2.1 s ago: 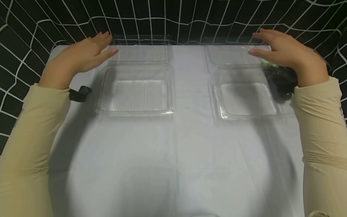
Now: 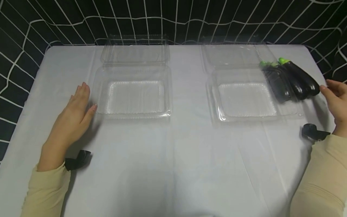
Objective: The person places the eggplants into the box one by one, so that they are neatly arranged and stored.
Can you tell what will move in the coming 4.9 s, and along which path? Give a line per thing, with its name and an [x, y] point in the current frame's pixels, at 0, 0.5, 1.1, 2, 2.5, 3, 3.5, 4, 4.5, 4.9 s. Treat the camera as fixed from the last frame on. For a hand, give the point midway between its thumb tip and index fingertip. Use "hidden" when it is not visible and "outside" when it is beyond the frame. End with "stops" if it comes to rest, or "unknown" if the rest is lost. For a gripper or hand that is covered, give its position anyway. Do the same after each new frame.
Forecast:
dark purple eggplant with green stem: [300, 77] [301, 76] [299, 77] [307, 75] [319, 66] [329, 50] [318, 45] [287, 49] [259, 54] [229, 63]
right hand: [317, 85] [312, 87] [311, 89] [314, 91] [323, 85] [334, 72] [327, 67] [306, 67] [286, 72] [263, 76]

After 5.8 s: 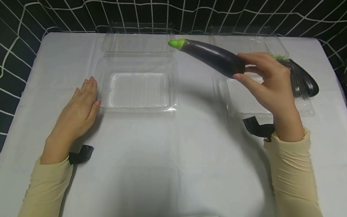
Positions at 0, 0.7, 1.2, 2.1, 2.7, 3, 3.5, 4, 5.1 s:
dark purple eggplant with green stem: [210, 56] [189, 58] [177, 64] [148, 82] [136, 97] [138, 98] stops
right hand: [239, 71] [221, 71] [210, 74] [181, 88] [168, 98] [167, 99] [167, 100] [168, 100] [172, 94]

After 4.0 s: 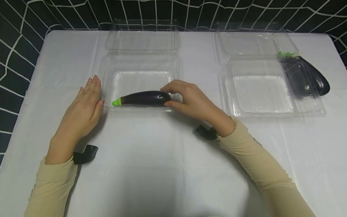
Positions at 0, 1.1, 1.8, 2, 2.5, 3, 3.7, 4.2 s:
right hand: [172, 99] [177, 93] [192, 82] [194, 81] [196, 79] [197, 79] [202, 76] [215, 70]

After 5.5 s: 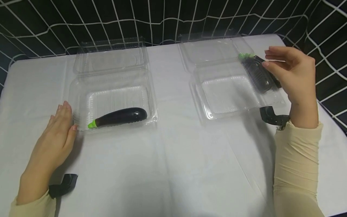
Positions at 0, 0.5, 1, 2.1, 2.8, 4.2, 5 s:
dark purple eggplant with green stem: [266, 69] [266, 69] [266, 69] [266, 69] [268, 70] [270, 69] [291, 56]
right hand: [265, 61] [281, 62] [289, 65] [285, 76] [279, 81] [276, 81] [296, 69]

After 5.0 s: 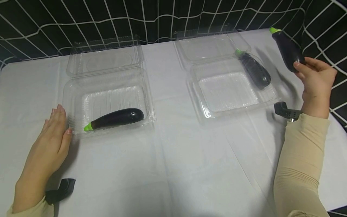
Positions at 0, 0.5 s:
dark purple eggplant with green stem: [288, 51] [303, 38]
right hand: [293, 64] [307, 55]

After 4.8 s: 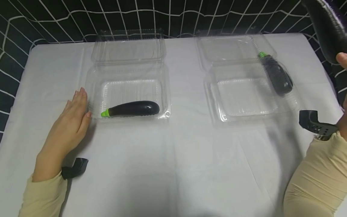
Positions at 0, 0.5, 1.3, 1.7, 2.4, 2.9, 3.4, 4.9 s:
dark purple eggplant with green stem: hidden [316, 29] [302, 30] [299, 31] [282, 35] [257, 42] [234, 44] [171, 42]

